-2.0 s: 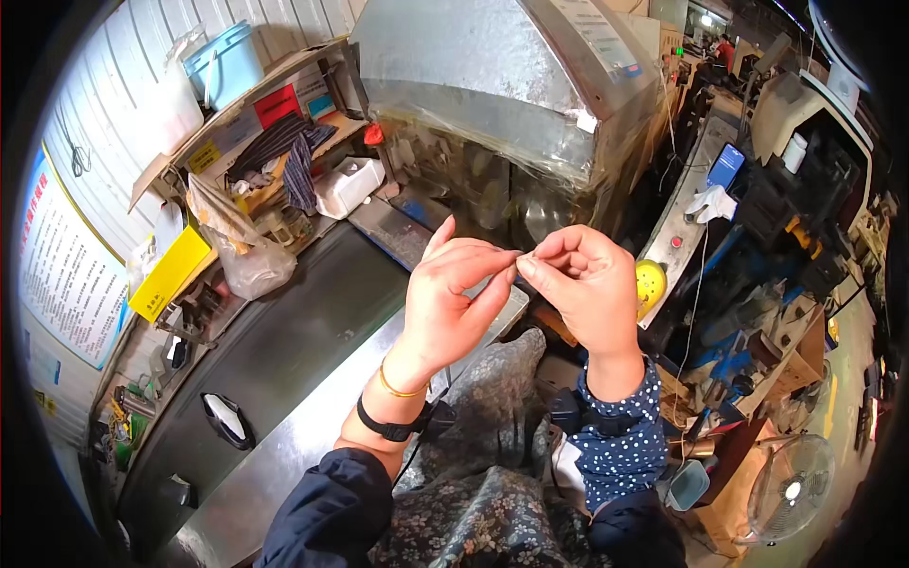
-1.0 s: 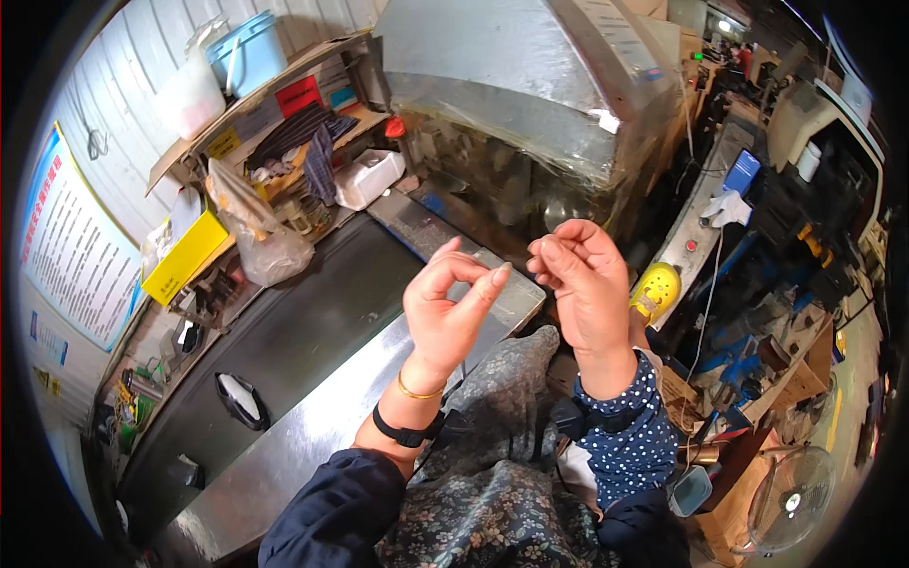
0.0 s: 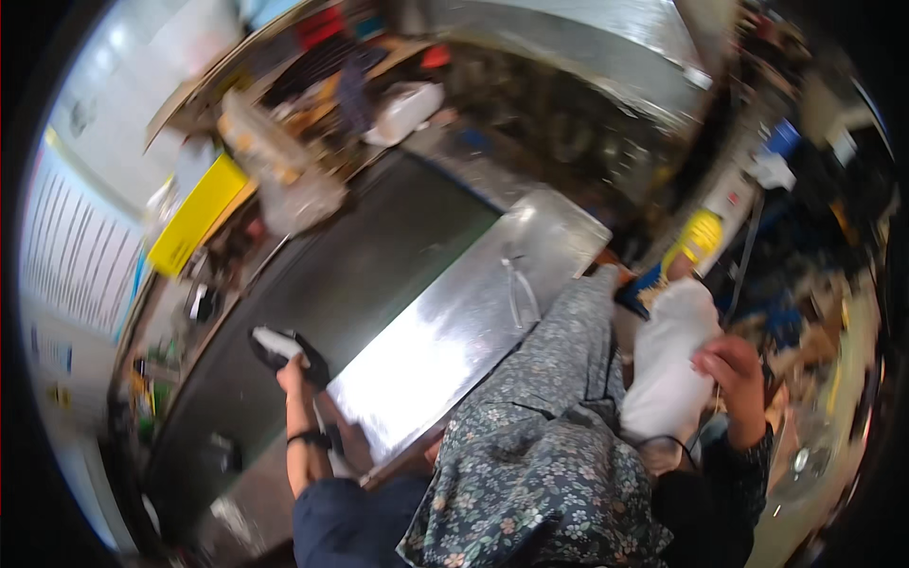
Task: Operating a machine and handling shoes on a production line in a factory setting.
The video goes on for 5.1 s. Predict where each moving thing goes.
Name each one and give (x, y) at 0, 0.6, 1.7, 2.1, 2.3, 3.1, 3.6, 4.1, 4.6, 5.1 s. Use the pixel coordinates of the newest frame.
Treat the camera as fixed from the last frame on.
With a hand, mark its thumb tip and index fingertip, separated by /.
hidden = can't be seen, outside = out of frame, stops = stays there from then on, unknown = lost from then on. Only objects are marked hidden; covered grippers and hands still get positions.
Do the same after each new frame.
black leather shoe with white insole: (287, 354) (663, 405) (608, 367) (605, 365) (612, 357) (628, 372) (623, 358) (614, 364) (617, 376) (605, 369)
left hand: (300, 352)/(300, 356) (576, 410)/(575, 319) (595, 333)/(591, 305) (594, 336)/(589, 310) (589, 331)/(583, 306) (560, 288)/(576, 286) (571, 343)/(566, 321) (543, 312)/(574, 306) (593, 326)/(574, 336) (584, 332)/(585, 345)
right hand: (707, 365)/(706, 357) (673, 303)/(683, 276) (611, 401)/(606, 374) (607, 366)/(589, 368) (587, 357)/(594, 354) (598, 364)/(604, 337) (605, 355)/(618, 328) (643, 359)/(617, 353) (613, 356)/(613, 338) (615, 339)/(591, 353)

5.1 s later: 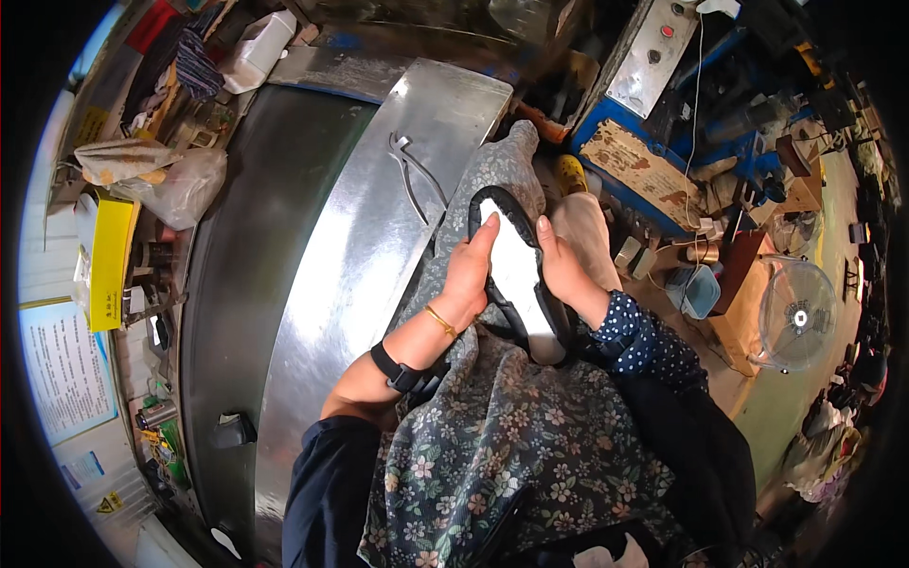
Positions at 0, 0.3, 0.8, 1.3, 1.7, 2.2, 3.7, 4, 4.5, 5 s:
black leather shoe with white insole: (517, 273) (519, 265) (513, 260) (496, 242) (586, 220) (830, 113) hidden hidden hidden (831, 98)
black leather shoe with white insole: hidden hidden hidden hidden hidden hidden (233, 397) (230, 379) (245, 308) (499, 303)
left hand: (497, 220)/(509, 232) (496, 211)/(483, 228) (475, 201)/(488, 205) (459, 211)/(451, 179) (510, 226)/(502, 187) (506, 273)/(512, 262) (247, 382)/(242, 402) (238, 339)/(216, 331) (247, 325)/(251, 313) (465, 203)/(487, 197)
right hand: (541, 219)/(522, 238) (520, 215)/(529, 215) (551, 204)/(534, 200) (536, 309)/(520, 207) (610, 285)/(615, 214) (811, 138)/(829, 121) (750, 129)/(747, 109) (674, 234)/(675, 219) (585, 181)/(575, 168) (481, 253)/(481, 215)

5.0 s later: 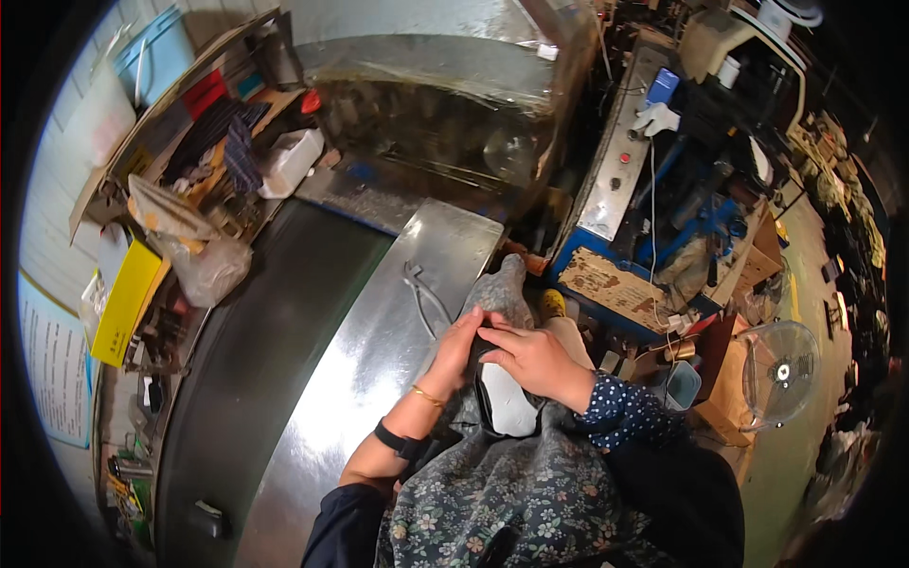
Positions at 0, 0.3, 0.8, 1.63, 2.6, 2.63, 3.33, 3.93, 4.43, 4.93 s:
black leather shoe with white insole: (756, 160) (756, 160) (756, 160) (756, 160) (756, 160) (756, 160) (746, 188) (488, 358) (497, 271) (481, 182)
black leather shoe with white insole: (504, 386) (524, 378) (499, 368) (508, 361) (485, 355) (483, 353) (379, 356) (393, 352) (383, 350) (416, 338)
left hand: (473, 316)/(489, 313) (498, 337)/(500, 316) (496, 331)/(487, 307) (472, 299)/(488, 285) (483, 381)/(460, 362) (488, 389)/(465, 360) (427, 402)/(416, 380) (475, 329)/(477, 320) (386, 362)/(355, 339) (383, 314)/(378, 314)
right hand: (490, 348)/(488, 322) (510, 354)/(507, 321) (521, 344)/(511, 362) (519, 367)/(520, 344) (495, 354)/(501, 327) (496, 353)/(501, 326) (731, 215)/(754, 196) (570, 333)/(539, 302) (546, 265)/(541, 254) (435, 356)/(438, 313)

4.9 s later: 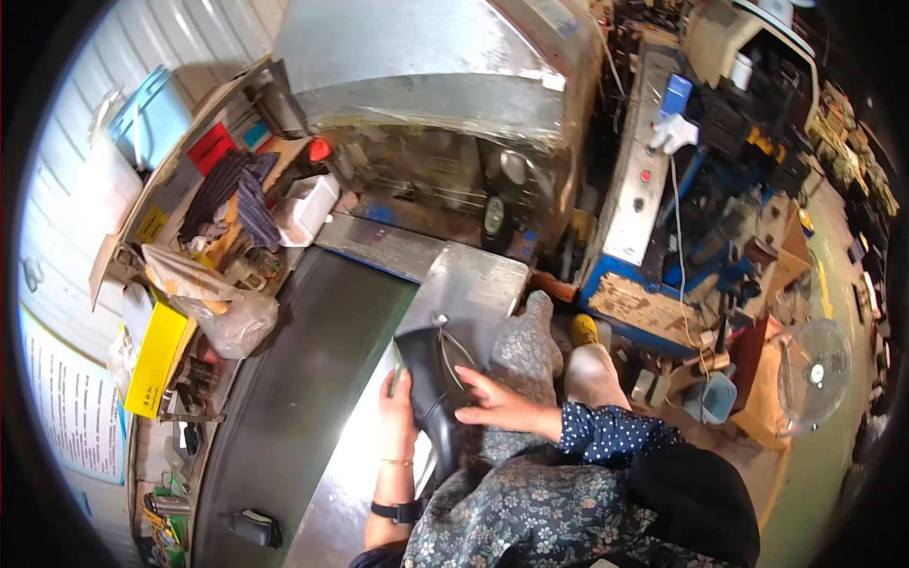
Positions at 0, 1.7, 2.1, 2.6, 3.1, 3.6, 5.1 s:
black leather shoe with white insole: (438, 398) (766, 164) (774, 153) hidden hidden hidden (761, 216)
black leather shoe with white insole: (253, 527) (253, 527) (253, 527) (253, 527) (243, 506) (266, 462) (552, 414)
left hand: (404, 372)/(401, 369) (517, 416)/(518, 411) (518, 413)/(519, 408) (391, 451)/(387, 445) (283, 484)/(270, 487) (297, 460)/(294, 460) (516, 376)/(503, 355)
right hand: (459, 413)/(459, 367) (740, 189)/(752, 162) (747, 176)/(758, 152) (702, 224)/(700, 209) (614, 357)/(614, 348) (566, 360)/(562, 350) (535, 399)/(537, 409)

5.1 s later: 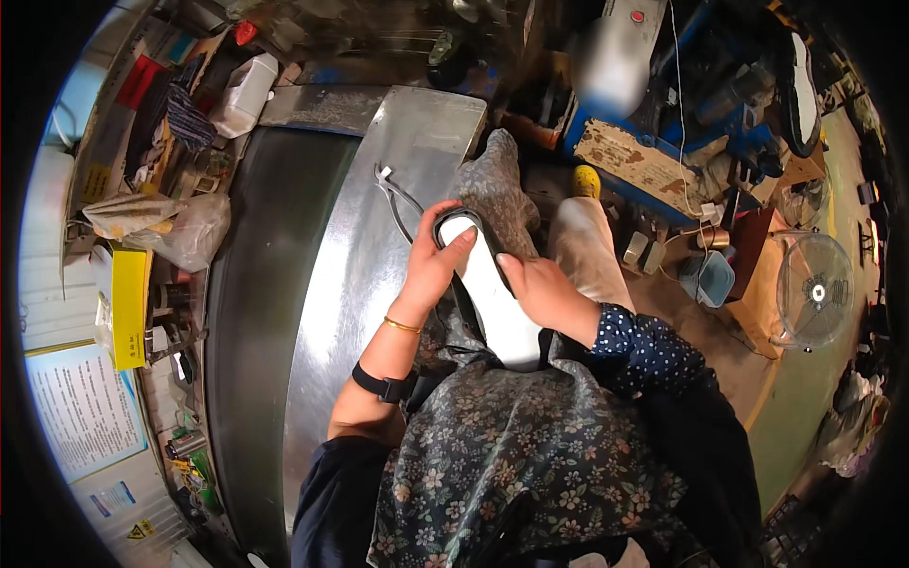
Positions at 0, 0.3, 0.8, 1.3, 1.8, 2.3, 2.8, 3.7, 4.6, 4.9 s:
black leather shoe with white insole: (800, 92) (800, 92) (800, 92) (800, 92) (800, 92) (799, 71) (463, 228) (391, 71) (381, 56) (381, 56)
black leather shoe with white insole: (490, 290) (506, 286) (475, 278) (469, 277) (410, 265) (358, 284) (345, 289) (345, 274) (806, 85) (809, 88)
left hand: (473, 230)/(458, 203) (479, 226)/(466, 199) (431, 221)/(441, 217) (450, 265)/(448, 249) (424, 313)/(404, 280) (436, 317)/(415, 283) (407, 207)/(466, 189) (381, 278)/(339, 259) (469, 311)/(471, 285) (473, 297)/(474, 278)
right hand: (499, 260)/(507, 271) (520, 253)/(509, 265) (491, 265)/(495, 225) (495, 272)/(505, 230) (480, 230)/(473, 202) (782, 104)/(805, 82) (527, 329)/(552, 209) (395, 95)/(400, 76) (789, 110)/(812, 83) (797, 102)/(809, 74)

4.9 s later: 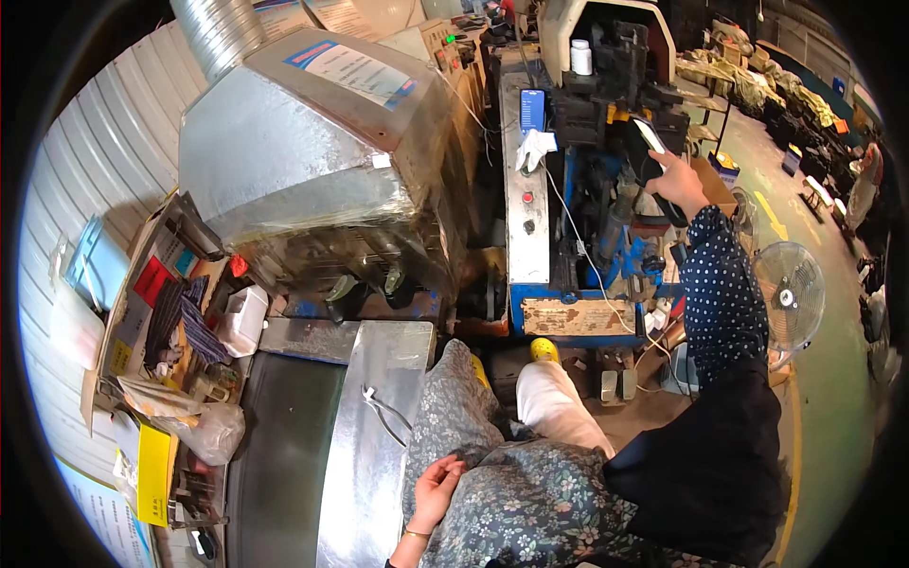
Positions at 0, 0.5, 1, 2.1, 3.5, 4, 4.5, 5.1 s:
black leather shoe with white insole: (655, 168) (645, 159) (646, 162) (638, 127) (527, 167) (527, 167) (632, 135) (528, 248)
left hand: (457, 470)/(456, 457) (459, 467)/(457, 455) (462, 466)/(460, 456) (456, 457)/(457, 451) (460, 462)/(461, 453) (456, 458)/(458, 451) (451, 457)/(453, 453) (401, 398)/(445, 400)
right hand: (652, 189)/(653, 153) (635, 212)/(641, 172) (635, 210)/(641, 171) (624, 161)/(631, 133) outside/(459, 493) (595, 236)/(574, 214) (622, 164)/(646, 137) (582, 303)/(582, 255)

